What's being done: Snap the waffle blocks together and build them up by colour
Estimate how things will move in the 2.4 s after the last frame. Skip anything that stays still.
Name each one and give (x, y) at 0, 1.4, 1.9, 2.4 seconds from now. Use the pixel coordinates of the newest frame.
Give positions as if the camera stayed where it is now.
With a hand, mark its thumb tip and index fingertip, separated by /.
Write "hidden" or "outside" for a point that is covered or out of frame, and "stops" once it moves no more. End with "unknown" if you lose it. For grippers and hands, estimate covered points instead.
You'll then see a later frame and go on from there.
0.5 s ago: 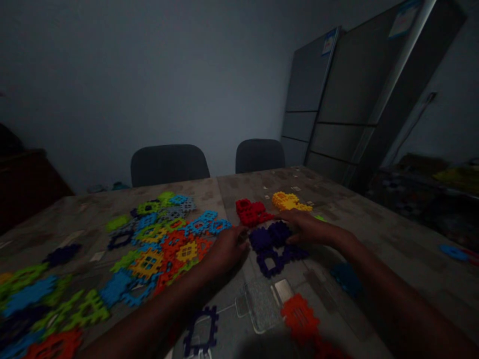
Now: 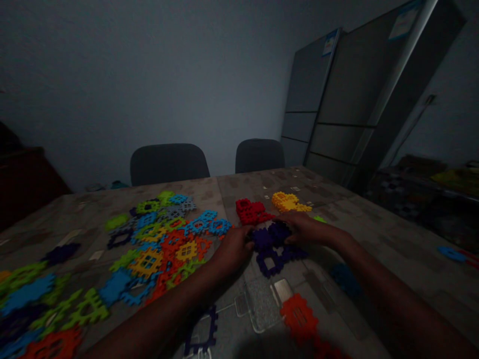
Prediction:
left hand: (251, 246)/(261, 236) (109, 271)/(123, 259) unknown
right hand: (288, 241)/(268, 223) (288, 273)/(269, 262) outside (229, 352)/(203, 338)

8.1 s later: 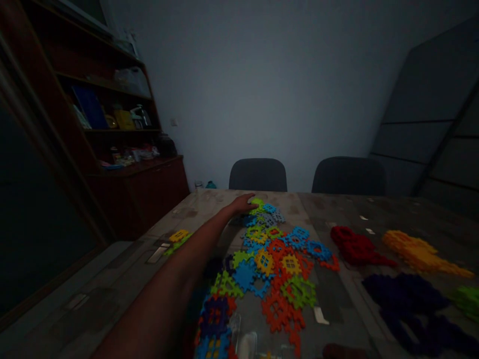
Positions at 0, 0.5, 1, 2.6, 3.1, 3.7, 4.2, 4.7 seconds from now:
purple open frame block: hidden hidden hidden hidden hidden hidden (196, 333) (184, 337)
left hand: (257, 206)/(257, 200) (264, 221)/(265, 216) (232, 227)/(234, 221) (237, 243)/(236, 237) (204, 297)/(213, 288) outside/(221, 318) (188, 346)/(209, 301) (196, 330)/(206, 290)

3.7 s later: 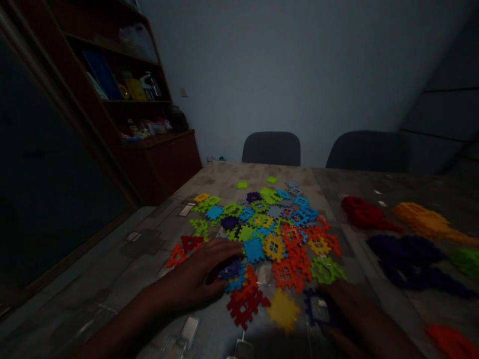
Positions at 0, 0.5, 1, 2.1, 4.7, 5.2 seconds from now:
purple open frame block: hidden (226, 260) (220, 258) (342, 307) hidden hidden
purple cut-out waffle block: (230, 223) (230, 223) (230, 223) (230, 223) (228, 233) (247, 266)
left hand: (227, 281)/(244, 252) (220, 267)/(234, 241) (229, 253)/(232, 232) (216, 257)/(227, 237) (229, 225)/(237, 213) (244, 258)/(259, 244)
right hand: (334, 326)/(317, 292) (334, 339)/(314, 300) (337, 333)/(319, 297) (350, 327)/(332, 298) unknown

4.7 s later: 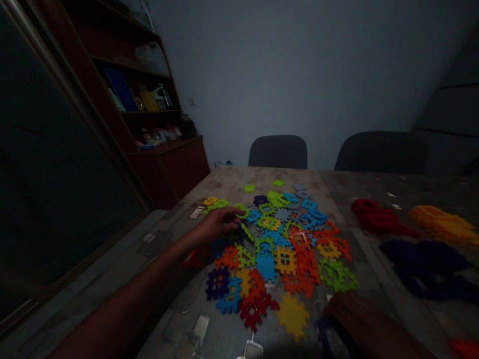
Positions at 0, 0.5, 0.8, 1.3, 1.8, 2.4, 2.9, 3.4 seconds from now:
purple cut-out waffle block: (236, 235) (256, 268) (265, 279) (263, 279) (258, 278) (262, 277) (339, 332) (334, 333)
left hand: (237, 227)/(245, 216) (252, 260)/(267, 246) (230, 246)/(241, 239) (209, 303)/(230, 271) (211, 298)/(231, 267) (213, 295)/(231, 267) (218, 290)/(229, 263) (219, 295)/(231, 265)

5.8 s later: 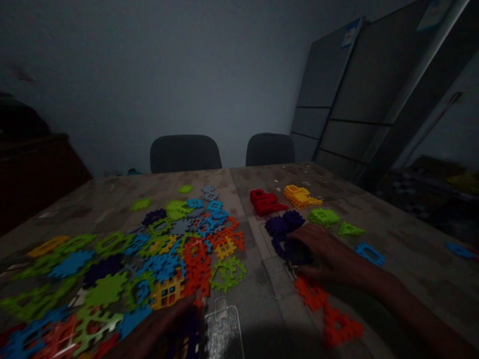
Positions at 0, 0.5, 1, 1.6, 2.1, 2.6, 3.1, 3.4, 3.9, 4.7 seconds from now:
purple square frame block: (296, 253) (286, 246) stops
purple window block: hidden hidden (216, 286) (246, 249) (288, 217) (295, 215) (299, 212) (298, 214) (296, 214) (293, 219)
purple open frame block: (296, 249) (286, 243) (285, 244) hidden hidden hidden hidden hidden hidden hidden
purple cut-out waffle block: (296, 247) (286, 241) (286, 242) hidden hidden hidden hidden hidden hidden hidden
right hand: (302, 265)/(287, 242) (295, 258)/(277, 235) (295, 251)/(291, 248) (318, 233)/(315, 230) (323, 226)/(317, 224) (323, 226)/(316, 225) (313, 226)/(308, 209) (311, 215)/(303, 209) (303, 213)/(295, 207) (302, 220)/(295, 214)

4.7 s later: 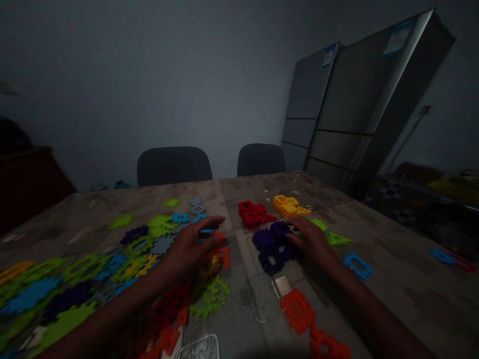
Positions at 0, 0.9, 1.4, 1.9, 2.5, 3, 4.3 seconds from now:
yellow window block: hidden (140, 336) (104, 353) outside outside stops
solid yellow waffle block: hidden outside outside (184, 351) outside outside outside
left hand: (221, 233)/(225, 221) outside/(151, 311) (101, 340)/(127, 319) outside outside outside unknown
right hand: (290, 232)/(283, 225) outside/(209, 332) outside (195, 354)/outside (209, 347)/(211, 341) outside/(205, 351) (228, 300)/(220, 294)

